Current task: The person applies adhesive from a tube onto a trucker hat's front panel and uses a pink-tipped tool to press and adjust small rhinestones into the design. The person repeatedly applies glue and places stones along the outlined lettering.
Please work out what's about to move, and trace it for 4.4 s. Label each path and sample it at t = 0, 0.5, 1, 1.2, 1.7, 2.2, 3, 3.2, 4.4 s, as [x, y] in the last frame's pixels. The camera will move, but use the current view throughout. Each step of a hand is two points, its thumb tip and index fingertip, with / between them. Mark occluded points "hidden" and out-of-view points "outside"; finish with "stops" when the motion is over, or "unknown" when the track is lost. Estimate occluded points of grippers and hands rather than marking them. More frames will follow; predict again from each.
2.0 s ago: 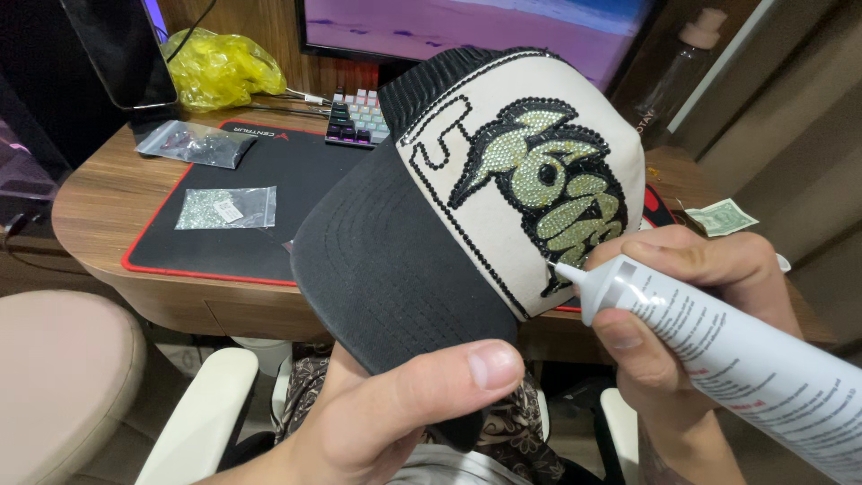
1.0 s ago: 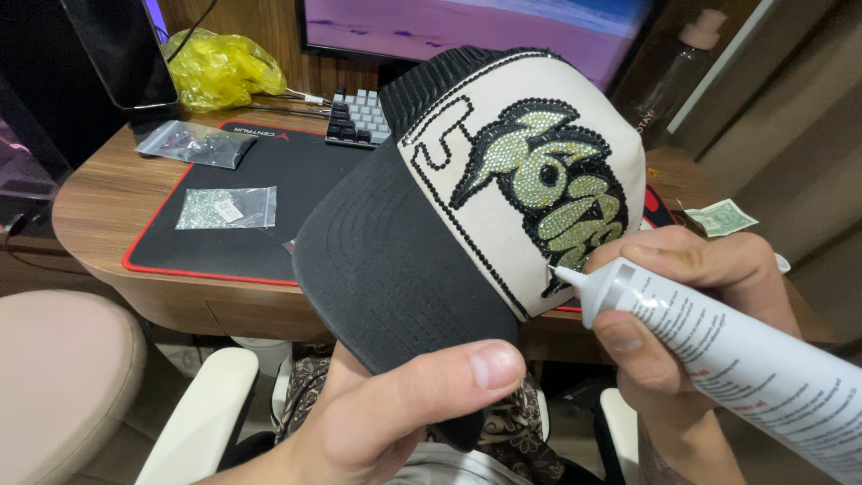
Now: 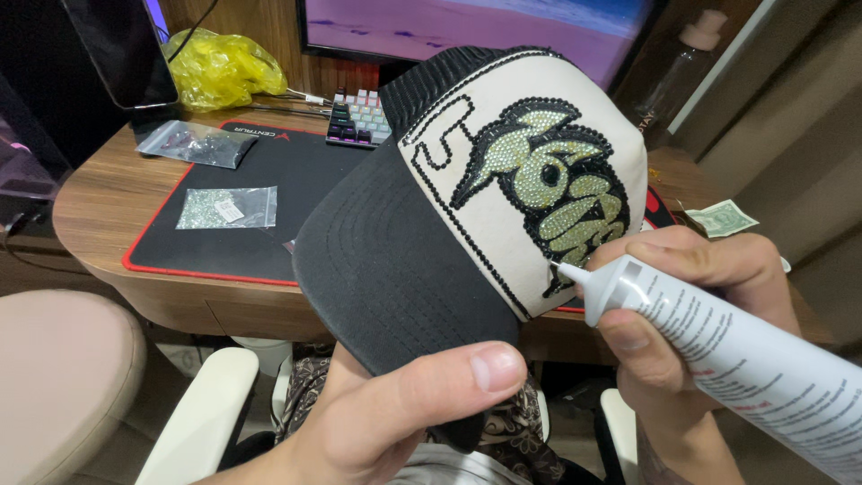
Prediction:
right hand: [612, 308]/[659, 259] [615, 307]/[659, 263] [614, 307]/[665, 272] [612, 311]/[665, 274] [615, 311]/[668, 274] [617, 312]/[670, 276] [623, 318]/[669, 279] [622, 316]/[666, 278] [619, 316]/[633, 290]

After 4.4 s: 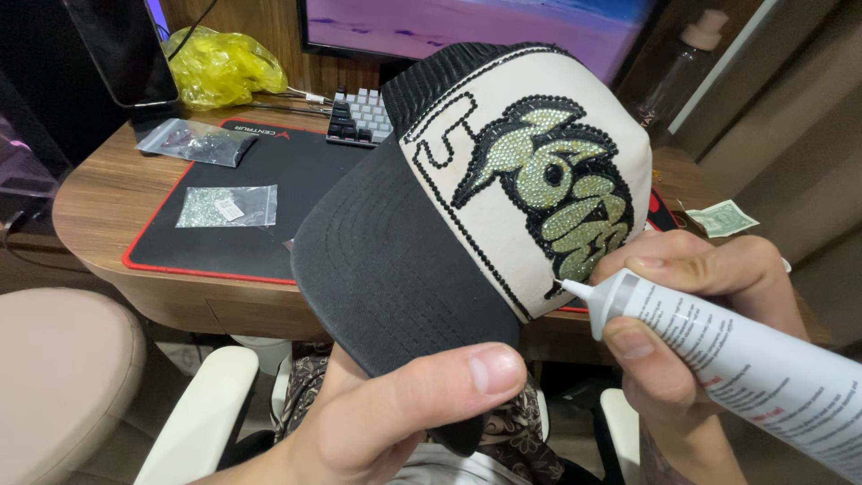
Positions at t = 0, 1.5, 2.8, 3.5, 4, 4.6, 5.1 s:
right hand: [620, 316]/[634, 290] [619, 322]/[657, 292] [623, 328]/[656, 299] [624, 321]/[660, 293] [619, 319]/[638, 307] [629, 312]/[675, 281] [627, 312]/[665, 279]

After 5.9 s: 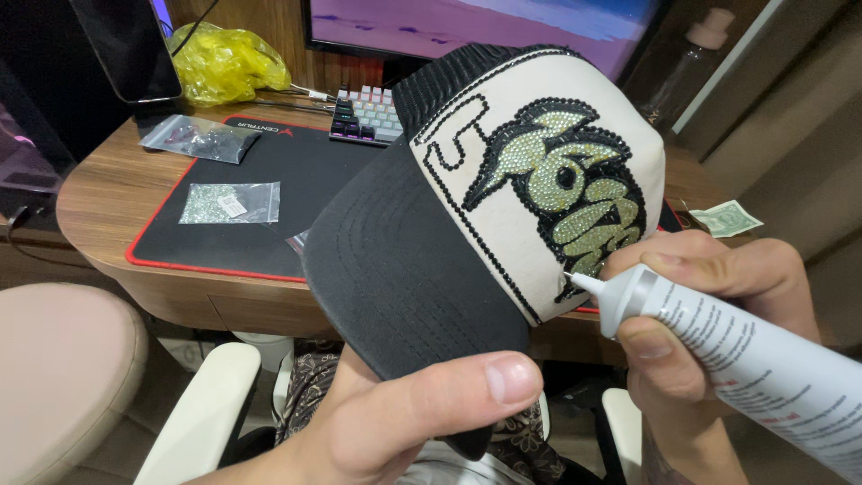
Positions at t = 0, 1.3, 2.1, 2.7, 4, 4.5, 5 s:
black and white trucker hat with rhinestones: [486, 222] [506, 252] [442, 193] [317, 121] [342, 121] [344, 132] [347, 132]
white B-7000 glue tube: [738, 354] [791, 244] [670, 163] [613, 190] [563, 219] stops
white pink-tipped rhinestone picker pen: hidden hidden [551, 275] [551, 275] [517, 184] [506, 198] [485, 183]
left hand: [514, 427]/[531, 282] [418, 220]/[493, 201] [275, 104]/[449, 122] [98, 29]/outside [137, 33]/[263, 22] [155, 39]/[252, 18] [164, 44]/[261, 25]
right hand: [635, 319]/[671, 274] [857, 236]/[781, 212] [602, 170]/[670, 116] [639, 159]/[643, 141] [520, 196]/[522, 154] [476, 206]/[475, 202] [466, 212]/[466, 220]

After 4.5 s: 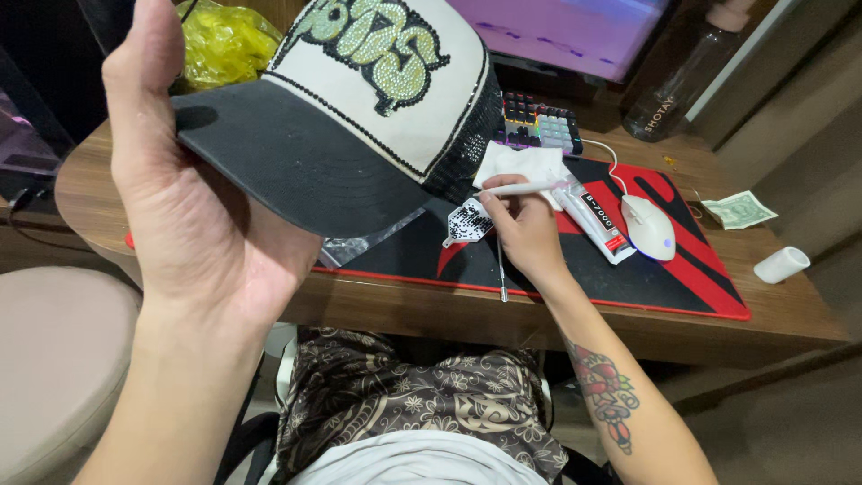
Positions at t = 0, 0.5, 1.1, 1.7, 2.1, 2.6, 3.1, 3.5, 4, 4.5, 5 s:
black and white trucker hat with rhinestones: [353, 115] [356, 115] [360, 118] [393, 138] [495, 221] [497, 232] [492, 233] [491, 232] [487, 227] [346, 116] [361, 131]
white pink-tipped rhinestone picker pen: [523, 189] [501, 172] [499, 174] [655, 122] [810, 238] [786, 282] [770, 284] [770, 284] [773, 273] [598, 156] [509, 184]
left hand: [143, 6]/outside [154, 12]/outside [159, 15]/outside [296, 73]/[386, 60] [479, 253]/[491, 198] [495, 290]/[522, 186] [500, 297]/[527, 187] [499, 289]/[532, 193] [493, 281]/[518, 186] [272, 101]/[329, 56] [297, 104]/[362, 54]
right hand: [485, 195]/[484, 190] [475, 201]/[474, 209] [473, 204]/[474, 216] [587, 148]/[583, 144] [664, 213]/[654, 207] [635, 250]/[640, 247] [625, 253]/[630, 245] [620, 249]/[623, 243] [631, 242]/[631, 239] [532, 173]/[529, 175] [476, 211]/[473, 213]

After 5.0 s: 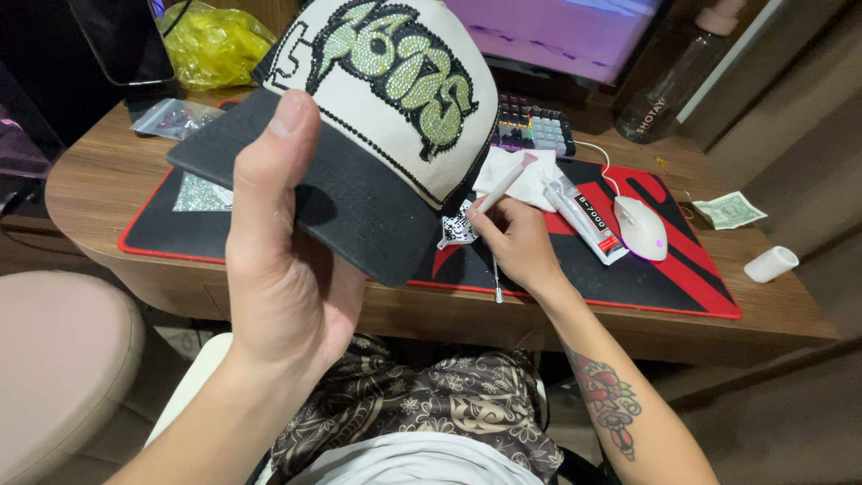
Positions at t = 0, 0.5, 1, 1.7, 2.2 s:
black and white trucker hat with rhinestones: [357, 132] [367, 135] [378, 138] [457, 210] [454, 211]
white pink-tipped rhinestone picker pen: [504, 185] [501, 186] [624, 144] [724, 283] [715, 284]
left hand: [293, 105]/[357, 55] [308, 110]/[361, 57] [339, 123]/[396, 93] [470, 261]/[483, 171] [475, 265]/[486, 168]
right hand: [471, 212]/[468, 214] [469, 214]/[466, 222] [561, 158]/[557, 159] [601, 247]/[598, 239] [586, 248]/[590, 241]

